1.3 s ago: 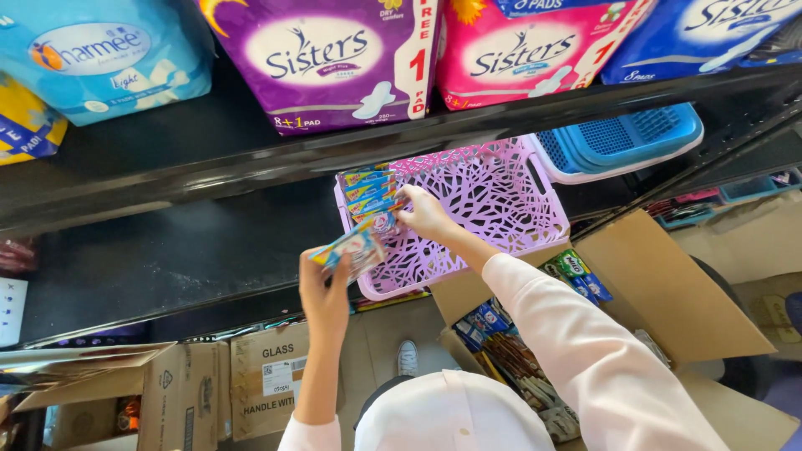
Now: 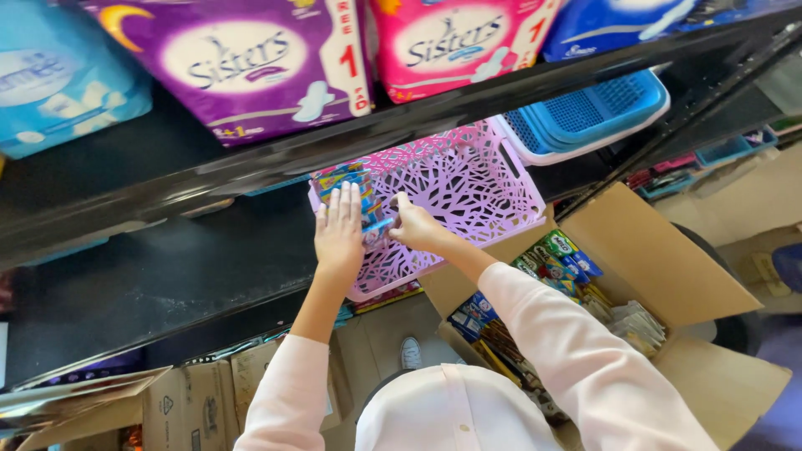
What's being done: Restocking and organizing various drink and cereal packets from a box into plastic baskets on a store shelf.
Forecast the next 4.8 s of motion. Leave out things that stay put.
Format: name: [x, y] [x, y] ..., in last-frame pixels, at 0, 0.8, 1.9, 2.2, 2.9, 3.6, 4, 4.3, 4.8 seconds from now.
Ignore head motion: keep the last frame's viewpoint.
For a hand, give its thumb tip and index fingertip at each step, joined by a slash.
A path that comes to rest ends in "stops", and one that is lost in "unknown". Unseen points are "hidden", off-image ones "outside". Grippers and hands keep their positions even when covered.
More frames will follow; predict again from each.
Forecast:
blue powdered milk packet: [373, 233] [389, 251] [389, 251] [389, 251] [389, 251] [377, 236] [361, 210] stops
blue powdered milk packet: hidden hidden [550, 291] [557, 281] [339, 259] [294, 271] [364, 229] [381, 231] [376, 251]
blue powdered milk packet: hidden hidden hidden [573, 295] [502, 236] [429, 214] [427, 217] [428, 219] [370, 226]
left hand: [357, 235]/[353, 185] [547, 334]/[540, 322] [548, 307]/[538, 275] [559, 291]/[537, 274] [331, 260]/[325, 252] [279, 276]/[273, 270] [355, 230]/[345, 227] [367, 238]/[367, 233] [355, 237]/[352, 228]
right hand: [388, 234]/[396, 203] [549, 276]/[544, 277] [549, 303]/[549, 298] [568, 290]/[559, 290] [503, 214]/[492, 202] [403, 224]/[409, 238] [401, 207]/[398, 222] [405, 208]/[404, 220] [387, 244]/[386, 235]

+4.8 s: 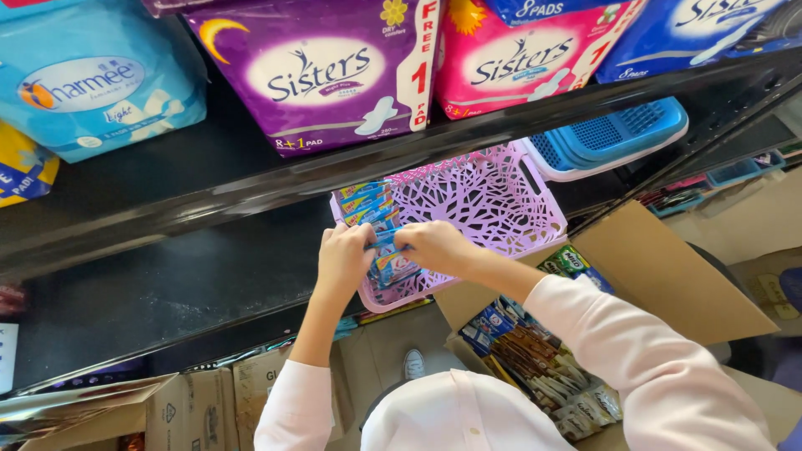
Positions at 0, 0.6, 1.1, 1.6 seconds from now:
blue powdered milk packet: [393, 266] [390, 266] [386, 264] [404, 245]
left hand: [371, 250]/[369, 242] [378, 260]/[373, 251] [373, 260]/[372, 252] [440, 269]/[440, 262]
right hand: [402, 258]/[401, 249] [403, 268]/[414, 244] [389, 287]/[410, 264] [453, 265]/[467, 270]

